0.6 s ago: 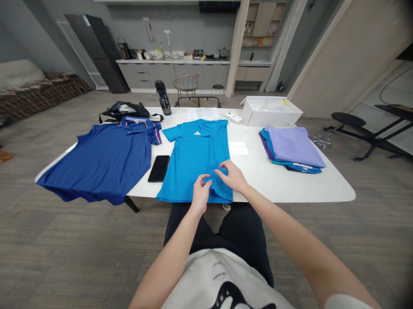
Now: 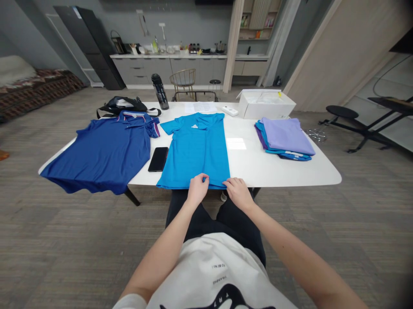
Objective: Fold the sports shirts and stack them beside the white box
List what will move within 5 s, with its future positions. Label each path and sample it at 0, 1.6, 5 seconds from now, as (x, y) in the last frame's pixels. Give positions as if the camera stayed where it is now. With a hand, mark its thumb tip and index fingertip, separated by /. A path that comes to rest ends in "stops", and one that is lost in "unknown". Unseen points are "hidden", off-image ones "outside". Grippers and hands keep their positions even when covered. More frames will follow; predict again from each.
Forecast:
turquoise sports T-shirt: (196, 150) (197, 156) (207, 152)
left hand: (208, 178)/(210, 179) (167, 133)/(167, 132) (192, 172)/(193, 175)
right hand: (227, 186)/(223, 184) (172, 127)/(173, 129) (207, 106)/(206, 109)

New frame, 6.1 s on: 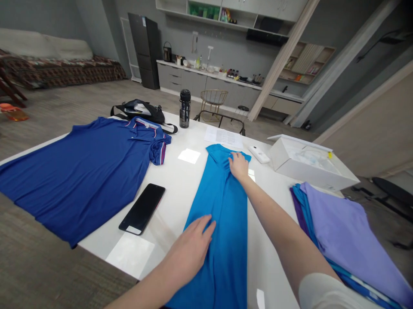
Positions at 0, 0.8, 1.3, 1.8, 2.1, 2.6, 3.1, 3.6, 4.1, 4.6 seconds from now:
turquoise sports T-shirt: (221, 210) (218, 206) (218, 203) (221, 208) (223, 214) (222, 225) (223, 229) (220, 244) (231, 258) (224, 200)
left hand: (211, 235)/(219, 222) (222, 162)/(222, 156) (223, 157)/(222, 149) (220, 242)/(222, 219) (215, 278)/(217, 245) (191, 305)/(213, 287) outside/(198, 297) outside outside (228, 163)/(225, 164)
right hand: (230, 158)/(232, 153) (228, 158)/(226, 155) (227, 156)/(230, 151) (219, 229)/(218, 211) (221, 257)/(220, 234) outside/(214, 297) outside/(208, 307) outside outside (238, 172)/(238, 171)

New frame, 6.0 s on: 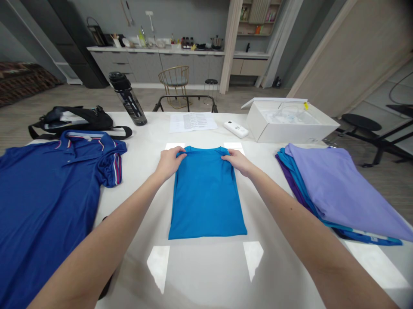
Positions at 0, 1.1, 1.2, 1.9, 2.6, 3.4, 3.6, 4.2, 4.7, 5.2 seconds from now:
turquoise sports T-shirt: (206, 192) (206, 191) (207, 192) (207, 189) (204, 177) (330, 222) (303, 192) (293, 197) (290, 152) (290, 152)
left hand: (186, 154)/(186, 154) (194, 151)/(196, 143) (205, 161)/(206, 152) (192, 154)/(184, 146) (192, 149)/(188, 151) unknown
right hand: (220, 157)/(221, 157) (219, 151)/(221, 142) (212, 157)/(212, 148) (217, 155)/(224, 147) (234, 148)/(240, 150) unknown

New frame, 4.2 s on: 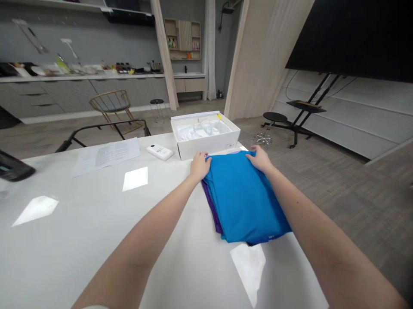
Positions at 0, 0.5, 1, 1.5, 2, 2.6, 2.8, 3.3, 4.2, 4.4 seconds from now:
turquoise sports T-shirt: (242, 196) (231, 193) stops
dark blue polo shirt: hidden hidden hidden hidden outside hidden hidden hidden (82, 289) (103, 260)
left hand: (210, 157)/(209, 154) (85, 255)/(103, 232) outside outside outside unknown
right hand: (248, 155)/(250, 148) (127, 246)/(132, 229) outside outside outside unknown

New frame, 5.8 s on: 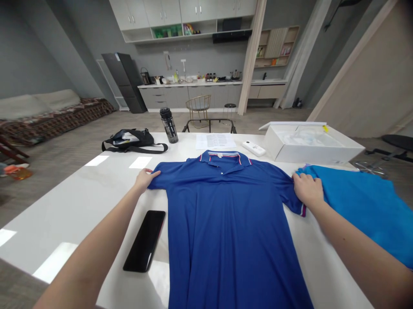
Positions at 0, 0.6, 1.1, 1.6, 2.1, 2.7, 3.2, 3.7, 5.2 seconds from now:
dark blue polo shirt: (224, 223) (223, 221) (221, 224) (220, 217) (221, 214) (226, 219) (230, 235) (229, 234) (225, 229)
left hand: (158, 171)/(152, 173) (143, 172)/(143, 170) (185, 171)/(185, 165) (188, 162)/(186, 158) (190, 156)/(188, 153) (212, 225)/(211, 209) outside outside outside
right hand: (298, 182)/(294, 178) (265, 177)/(269, 172) unknown

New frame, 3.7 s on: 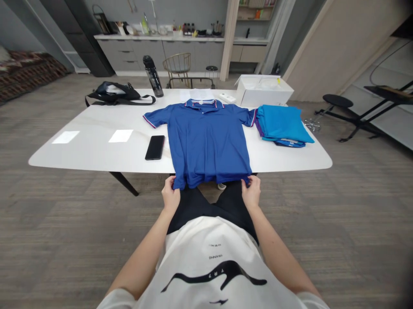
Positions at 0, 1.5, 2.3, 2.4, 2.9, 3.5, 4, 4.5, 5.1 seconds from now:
dark blue polo shirt: (208, 140) (205, 138) (205, 147) (206, 146) (203, 146) (201, 144) (202, 142) (202, 140) (201, 146)
left hand: (177, 182)/(175, 177) (159, 195)/(160, 194) (155, 110)/(150, 113) (157, 111)/(153, 115) (158, 108)/(154, 110) (182, 106)/(180, 108) (183, 103)/(181, 105) (181, 101)/(180, 99) (171, 116)/(170, 113)
right hand: (245, 180)/(247, 176) (259, 190)/(258, 186) (240, 113)/(241, 113) (240, 111)/(241, 111) (237, 111)/(239, 109) (221, 104)/(224, 107) (218, 103)/(220, 106) (218, 100)/(220, 99) (225, 113)/(227, 111)

